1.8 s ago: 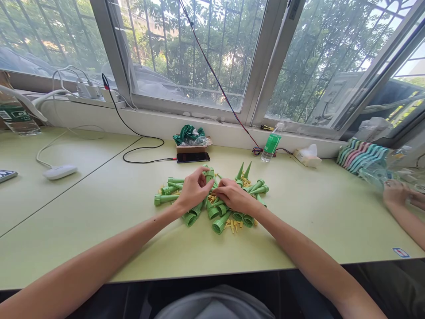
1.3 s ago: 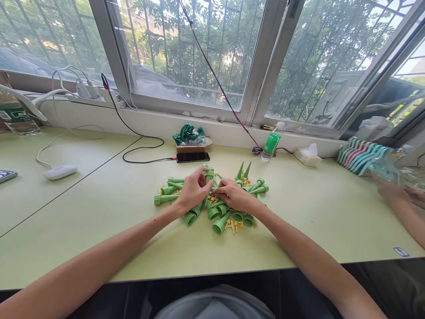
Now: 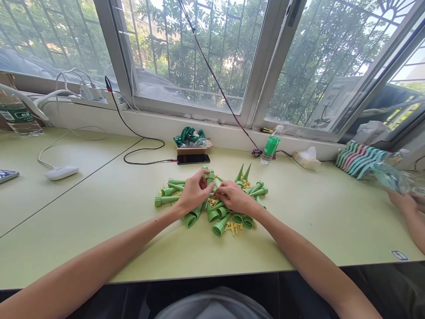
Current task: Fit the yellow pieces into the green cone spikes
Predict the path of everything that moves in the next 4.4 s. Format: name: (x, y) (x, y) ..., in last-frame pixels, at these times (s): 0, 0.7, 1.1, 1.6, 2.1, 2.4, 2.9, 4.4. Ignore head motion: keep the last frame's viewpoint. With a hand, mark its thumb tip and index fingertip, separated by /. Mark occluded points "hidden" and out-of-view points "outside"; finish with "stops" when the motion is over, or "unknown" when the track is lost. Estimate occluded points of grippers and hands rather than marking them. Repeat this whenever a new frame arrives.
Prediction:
right hand: (217, 195)/(214, 198) (219, 196)/(214, 196) (218, 199)/(215, 198) (218, 198)/(218, 198) (214, 198)/(217, 198) (213, 198)/(217, 198) (214, 198)/(218, 198) (218, 186)/(217, 188)

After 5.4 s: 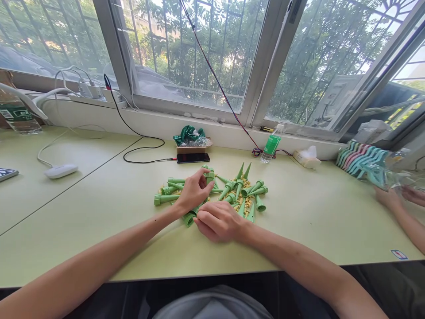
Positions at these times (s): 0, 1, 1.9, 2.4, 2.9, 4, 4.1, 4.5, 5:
left hand: (213, 182)/(212, 175) (215, 182)/(212, 174) (213, 184)/(215, 176) (215, 185)/(219, 176) (219, 189)/(221, 177) stops
right hand: (198, 221)/(200, 227) (227, 180)/(221, 182) (220, 184)/(215, 185) (221, 184)/(218, 186) (222, 184)/(219, 187) (221, 185)/(219, 185) (221, 185)/(218, 184) stops

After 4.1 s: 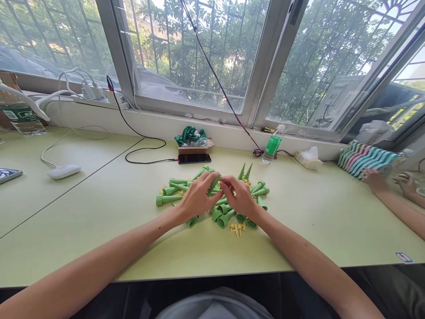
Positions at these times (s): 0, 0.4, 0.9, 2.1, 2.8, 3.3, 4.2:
right hand: (222, 186)/(220, 184) (222, 188)/(218, 184) (222, 189)/(218, 185) (221, 187)/(217, 183) (222, 187)/(218, 181) (222, 187)/(220, 181) (223, 184)/(227, 189)

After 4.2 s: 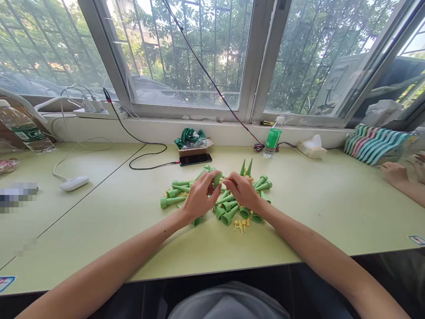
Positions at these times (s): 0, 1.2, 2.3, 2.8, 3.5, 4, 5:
green cone spike: (216, 179) (217, 175) (221, 173) (221, 172) (218, 170) (221, 172) (218, 178)
left hand: (219, 186)/(222, 174) (218, 185)/(222, 178) (218, 184)/(220, 189) (215, 178)/(213, 181) (219, 179)/(218, 177) (220, 180)/(219, 176) (217, 175)/(217, 189)

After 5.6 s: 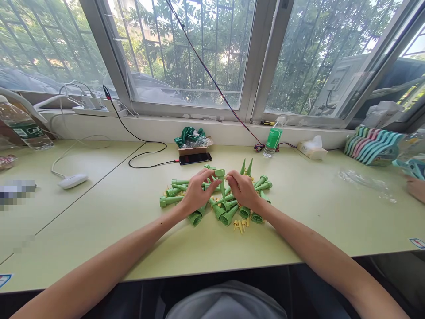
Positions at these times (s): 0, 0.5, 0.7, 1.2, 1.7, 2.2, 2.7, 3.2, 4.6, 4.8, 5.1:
left hand: (221, 180)/(219, 180) (220, 182)/(222, 173) (219, 182)/(221, 171) (210, 171)/(217, 193) (213, 175)/(218, 194) (214, 175)/(210, 197) (216, 180)/(211, 195) (224, 188)/(222, 181) (221, 182)/(222, 174) (222, 181)/(217, 178) (220, 181)/(217, 184)

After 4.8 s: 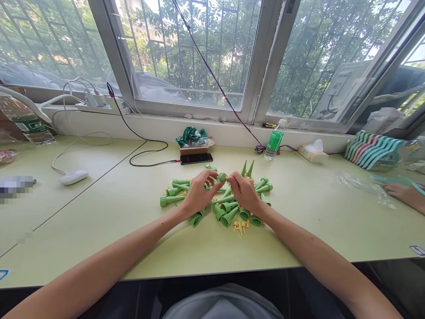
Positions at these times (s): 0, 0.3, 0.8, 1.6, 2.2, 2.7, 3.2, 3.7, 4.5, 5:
left hand: (223, 182)/(218, 179) (221, 182)/(217, 185) (216, 174)/(214, 190) (221, 179)/(216, 191) (224, 184)/(219, 187) (224, 185)/(221, 183) (226, 187)/(225, 182) (223, 188)/(227, 180) (220, 184)/(218, 189) (218, 175)/(217, 196)

